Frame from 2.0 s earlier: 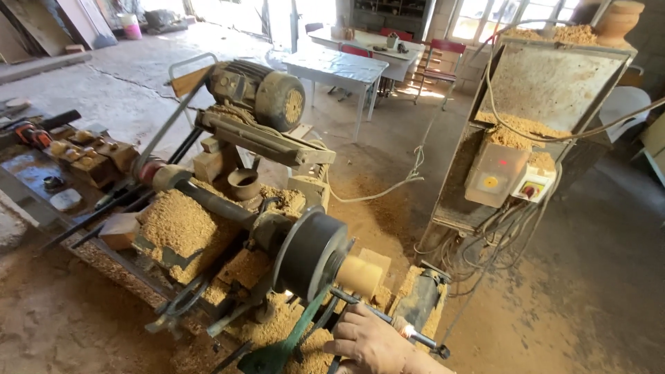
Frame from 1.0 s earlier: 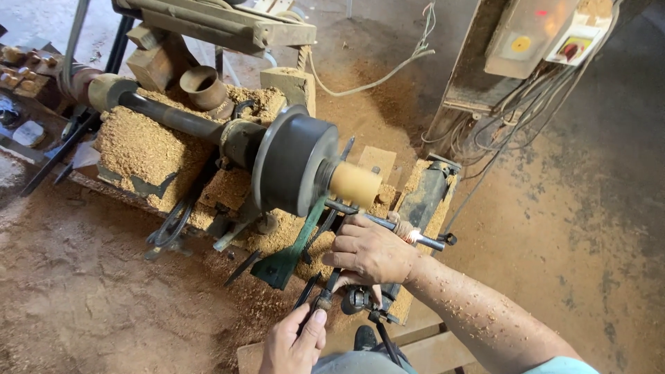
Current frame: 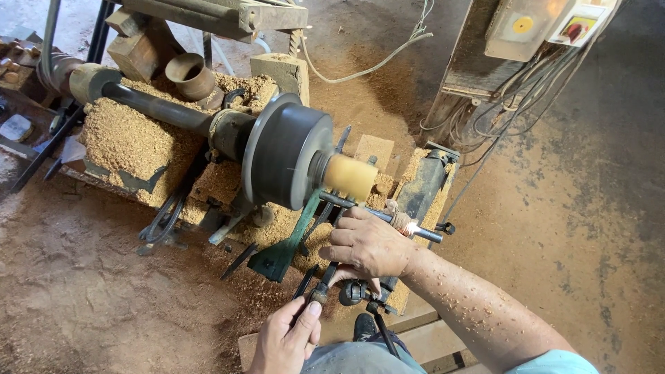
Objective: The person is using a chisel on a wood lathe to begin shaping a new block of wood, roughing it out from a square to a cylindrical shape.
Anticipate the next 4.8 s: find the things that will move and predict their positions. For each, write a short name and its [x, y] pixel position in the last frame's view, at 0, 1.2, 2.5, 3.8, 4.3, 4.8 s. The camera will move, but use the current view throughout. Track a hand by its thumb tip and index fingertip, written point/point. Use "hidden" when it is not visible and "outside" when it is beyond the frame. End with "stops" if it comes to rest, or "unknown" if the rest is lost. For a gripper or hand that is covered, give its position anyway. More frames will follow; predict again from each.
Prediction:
dark-handled woodturning chisel: [325, 279] [322, 277] [340, 274] stops
left hand: [318, 304]/[317, 333] [313, 300]/[313, 294] [341, 297]/[316, 292] [337, 297]/[311, 295] [341, 296]/[317, 293] [340, 293]/[316, 292]
right hand: [326, 283]/[321, 254] [327, 287]/[323, 259] [352, 277]/[353, 254] [344, 267]/[348, 257] [349, 276]/[341, 259] [345, 268]/[336, 260]

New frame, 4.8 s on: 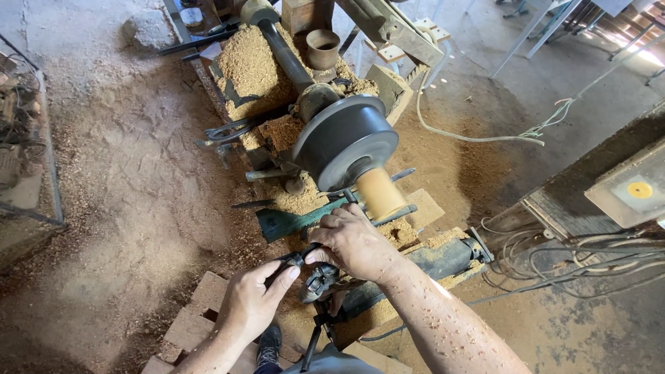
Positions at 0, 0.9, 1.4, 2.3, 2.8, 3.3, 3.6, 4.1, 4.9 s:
left hand: [294, 271]/[279, 260] [295, 276]/[282, 262] [295, 276]/[283, 262] [297, 276]/[285, 265] [295, 273]/[280, 260] [295, 273]/[278, 261] [296, 272]/[277, 260] [299, 271]/[279, 262] [302, 273]/[294, 271]
right hand: [311, 252]/[310, 242] [308, 259]/[323, 248] [311, 262]/[318, 247] [313, 260]/[330, 251] [315, 261]/[333, 250] [316, 260]/[331, 248] [316, 265]/[329, 248] [315, 264]/[327, 247] [316, 253]/[323, 247]

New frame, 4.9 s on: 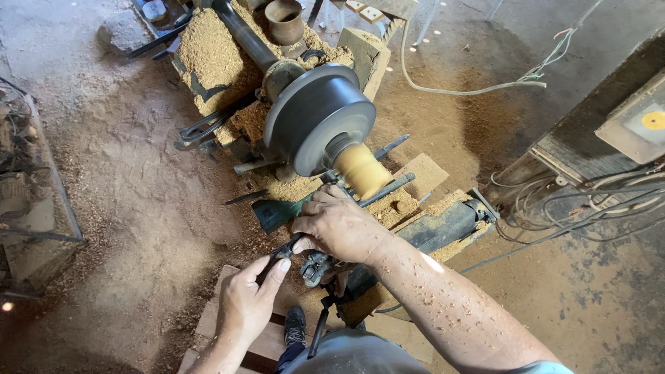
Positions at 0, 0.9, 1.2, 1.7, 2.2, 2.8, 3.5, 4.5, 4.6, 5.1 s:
right hand: [294, 242]/[301, 235] [292, 238]/[295, 231] [295, 239]/[294, 230] [299, 239]/[296, 233] [293, 246]/[297, 236] [294, 248]/[302, 238] [297, 252]/[311, 239] [304, 247]/[334, 241] [304, 250]/[326, 237] [305, 247]/[323, 238]

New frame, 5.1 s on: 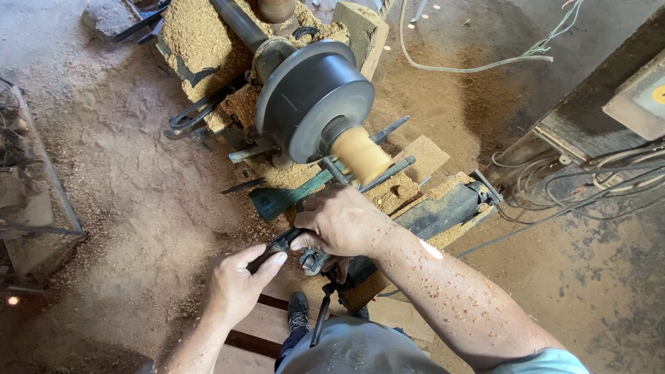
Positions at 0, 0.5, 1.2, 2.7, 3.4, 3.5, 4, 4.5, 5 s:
left hand: [280, 260]/[265, 245] [282, 260]/[271, 249] [283, 260]/[273, 256] [279, 258]/[264, 247] stops
right hand: [294, 239]/[313, 228] [292, 241]/[310, 229] [290, 242]/[302, 228] [290, 236]/[289, 227] [288, 240]/[283, 227] [296, 237]/[284, 227] [294, 238]/[288, 232] [287, 245]/[290, 233] [294, 244]/[297, 231]

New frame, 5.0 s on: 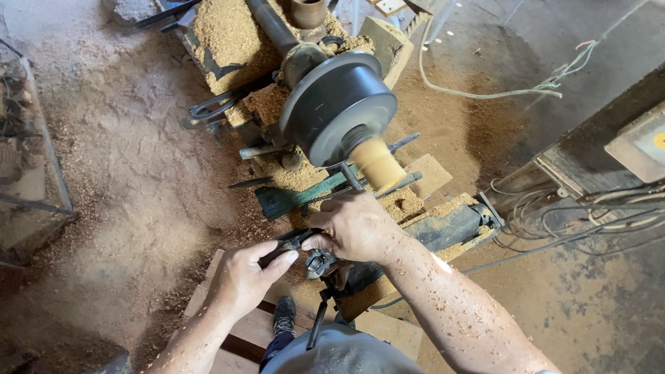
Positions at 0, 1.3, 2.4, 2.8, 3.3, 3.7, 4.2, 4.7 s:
dark-handled woodturning chisel: [300, 237] [304, 236] [299, 234] [304, 250] [330, 261] [341, 262] stops
left hand: [293, 258]/[275, 241] [294, 256]/[279, 243] [293, 257]/[275, 245] [297, 272]/[293, 270] [331, 287]/[335, 288] [342, 292]/[336, 255] [345, 290]/[340, 256] [345, 286]/[339, 253]
right hand: [309, 240]/[312, 228] [313, 237]/[323, 228] [305, 233]/[309, 227] [291, 246]/[301, 238] [300, 241]/[323, 234] [316, 234]/[332, 239] [313, 235]/[333, 236] [315, 231]/[332, 228]

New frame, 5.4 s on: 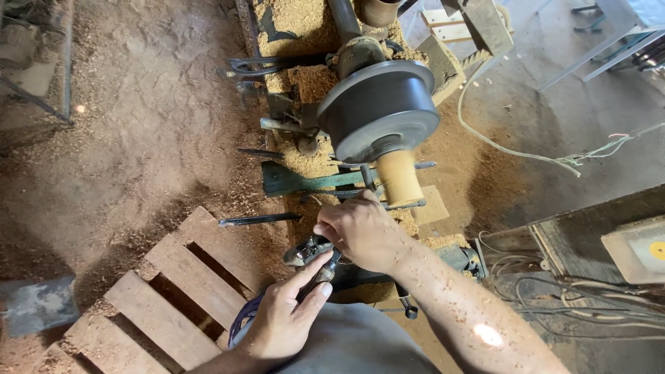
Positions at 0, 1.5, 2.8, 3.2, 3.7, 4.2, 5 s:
right hand: [317, 229]/[334, 233] [310, 222]/[333, 225] stops

